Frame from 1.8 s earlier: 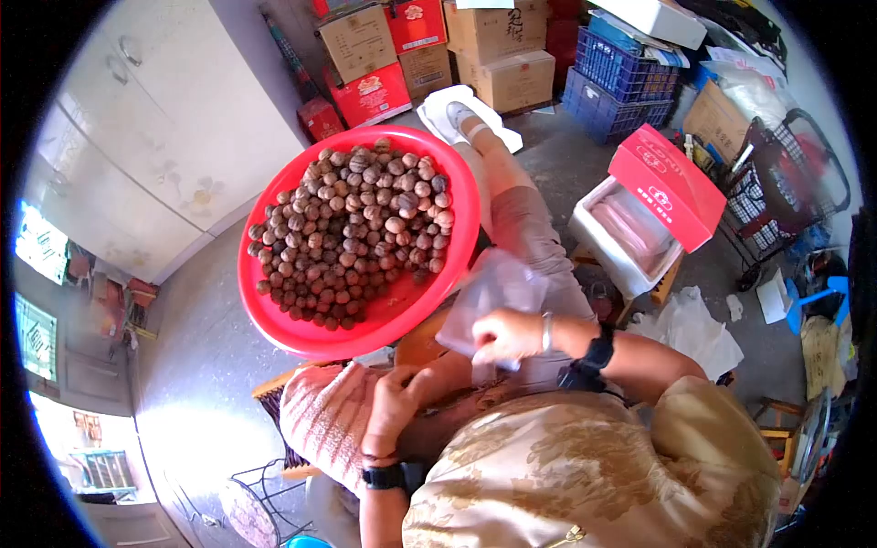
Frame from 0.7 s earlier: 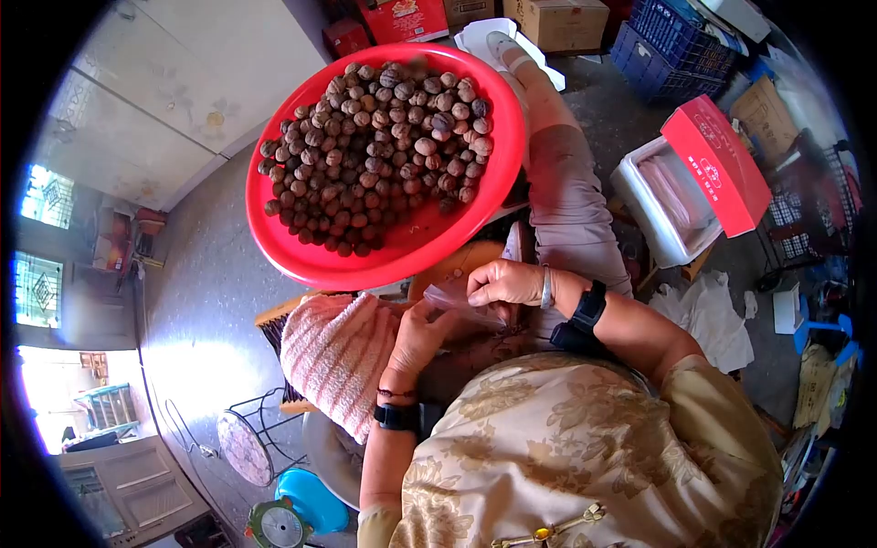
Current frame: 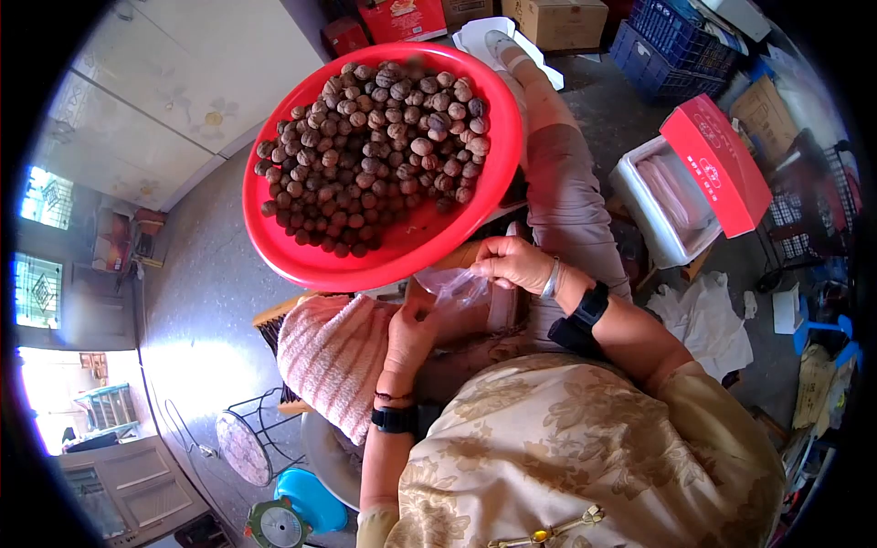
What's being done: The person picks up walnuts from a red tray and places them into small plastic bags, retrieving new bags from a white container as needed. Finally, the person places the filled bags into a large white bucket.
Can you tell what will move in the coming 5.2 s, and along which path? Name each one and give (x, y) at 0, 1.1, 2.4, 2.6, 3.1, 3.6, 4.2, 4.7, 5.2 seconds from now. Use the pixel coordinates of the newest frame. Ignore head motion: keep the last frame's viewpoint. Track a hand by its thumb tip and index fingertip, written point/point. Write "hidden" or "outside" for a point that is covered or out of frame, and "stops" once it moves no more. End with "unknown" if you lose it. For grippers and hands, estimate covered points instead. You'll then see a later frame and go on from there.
brown walnut: hidden hidden hidden hidden hidden hidden hidden (383, 167) (401, 190)
left hand: (435, 310)/(434, 305) (461, 304)/(451, 268) (424, 206)/(425, 195) (425, 185)/(424, 176) (379, 163)/(361, 160) (367, 167)/(357, 163) (383, 170)/(377, 168) (385, 187)/(381, 168) (398, 192)/(392, 189)

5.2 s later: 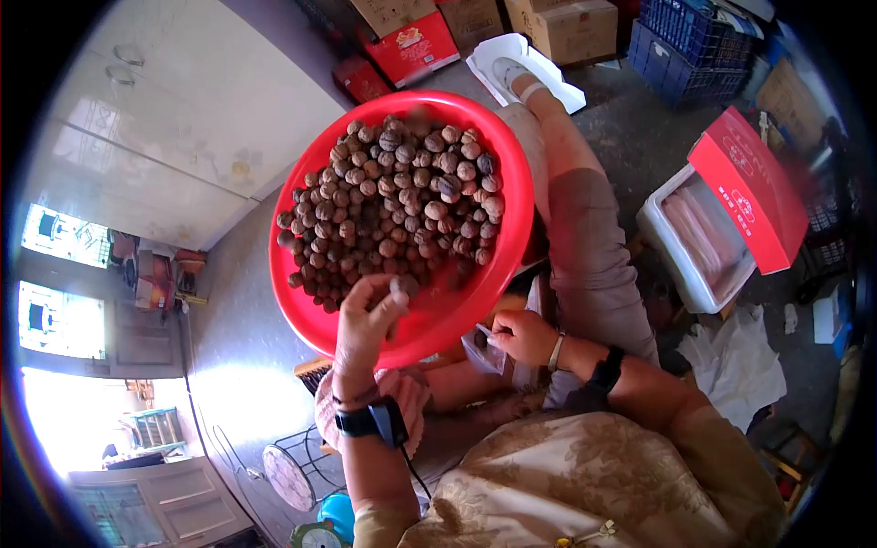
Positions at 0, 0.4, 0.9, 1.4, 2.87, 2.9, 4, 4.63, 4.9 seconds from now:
brown walnut: (406, 285) (488, 368) hidden hidden hidden hidden hidden hidden hidden
left hand: (401, 291)/(398, 282) (487, 379)/(483, 362) (465, 359)/(451, 341) (467, 359)/(461, 349) (475, 358)/(462, 341) (474, 358)/(463, 343) (455, 351)/(456, 340) (430, 343)/(434, 329) (444, 284)/(449, 260)
right hand: (490, 336)/(498, 331) (490, 342)/(496, 339) (488, 342)/(486, 334) (490, 341)/(493, 335) (490, 349)/(496, 345) (490, 349)/(495, 345) (502, 321)/(505, 316) (490, 334)/(503, 332) (491, 334)/(503, 330)

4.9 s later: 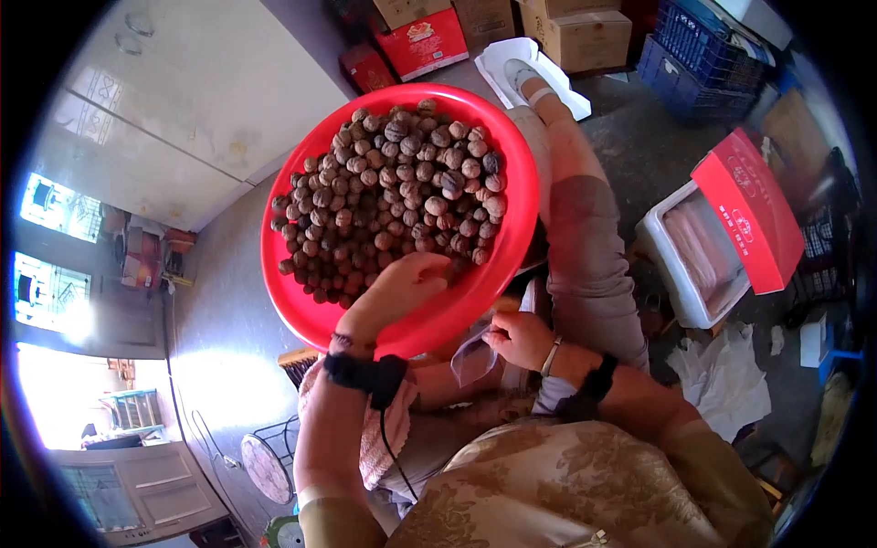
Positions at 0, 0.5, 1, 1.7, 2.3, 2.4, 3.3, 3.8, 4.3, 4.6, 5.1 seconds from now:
brown walnut: (452, 277) (459, 271) (455, 285) (450, 361) hidden hidden hidden hidden hidden hidden hidden
left hand: (442, 281)/(448, 257) (460, 281)/(468, 259) (468, 296)/(485, 276) (460, 370)/(465, 343) (461, 355)/(462, 346) (462, 359)/(466, 351) (479, 373)/(474, 359) (427, 251)/(428, 237) (464, 183)/(437, 163) (452, 173)/(442, 170) (453, 180)/(443, 166)

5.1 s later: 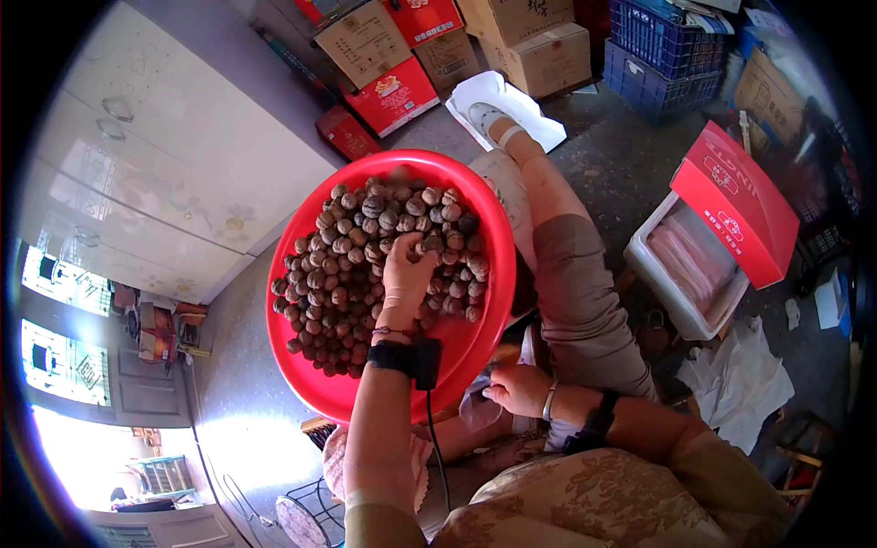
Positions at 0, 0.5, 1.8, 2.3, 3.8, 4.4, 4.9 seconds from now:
brown walnut: (415, 253) (418, 254) (446, 434) (454, 432) hidden hidden hidden
left hand: (432, 249)/(420, 235) (433, 252)/(419, 239) (462, 433)/(457, 417) (467, 428)/(460, 411) (421, 403)/(422, 392) (456, 346)/(465, 327) (455, 351)/(471, 328)

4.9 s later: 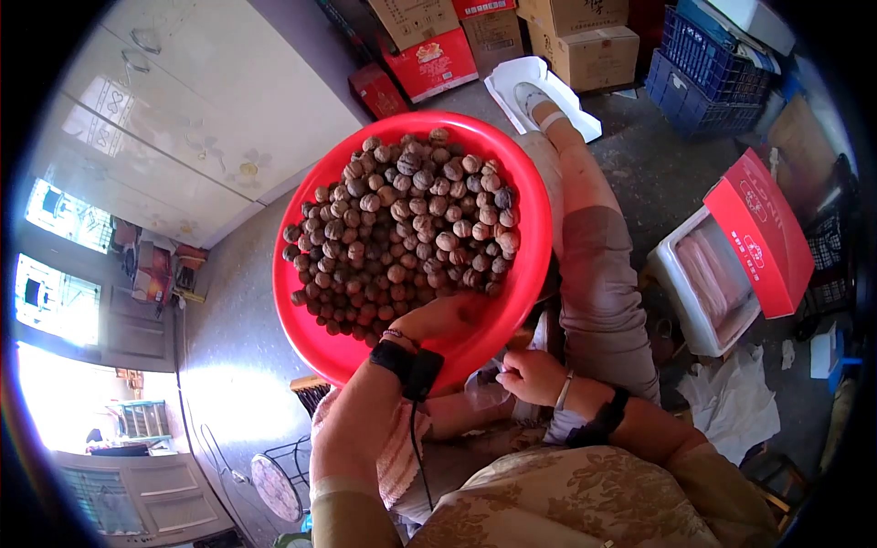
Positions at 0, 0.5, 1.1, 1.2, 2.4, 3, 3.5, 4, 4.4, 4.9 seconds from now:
brown walnut: hidden hidden (430, 270) (430, 271) (459, 404) (462, 397) (464, 403) (474, 393) hidden hidden
left hand: (472, 325)/(491, 304) (425, 254)/(431, 265) (431, 269)/(417, 267) (430, 267)/(417, 267) (475, 403)/(470, 387) (479, 396)/(473, 387) (488, 405)/(485, 400) (481, 407)/(480, 382) (464, 397)/(468, 380) (357, 240)/(351, 229)

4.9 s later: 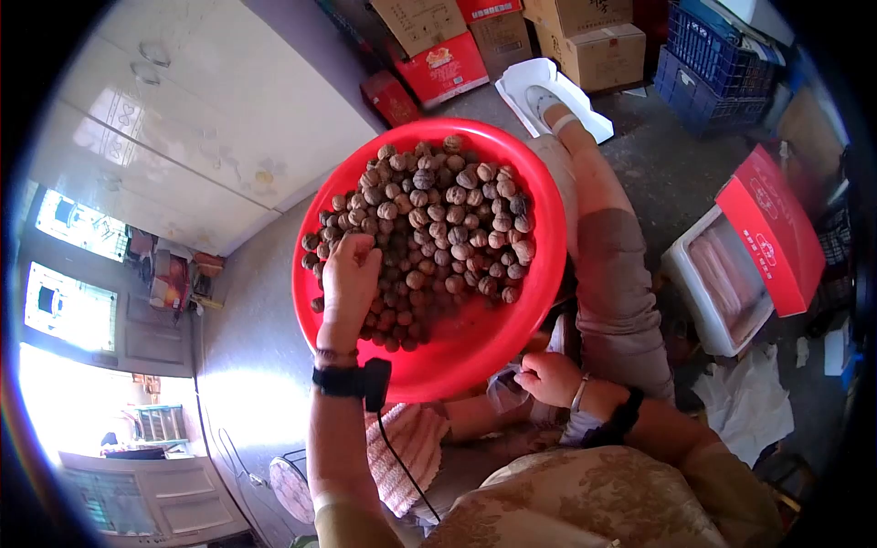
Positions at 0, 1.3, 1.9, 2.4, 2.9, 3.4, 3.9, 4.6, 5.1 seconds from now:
brown walnut: hidden (326, 240) (388, 319) (470, 410) (492, 398) hidden hidden hidden hidden
left hand: (376, 248)/(370, 237) (343, 231)/(329, 227) (313, 250)/(329, 248) (476, 422)/(471, 396) (500, 399)/(495, 376) (490, 413)/(489, 393) (497, 406)/(493, 382) (470, 335)/(468, 314) (444, 302)/(442, 294)

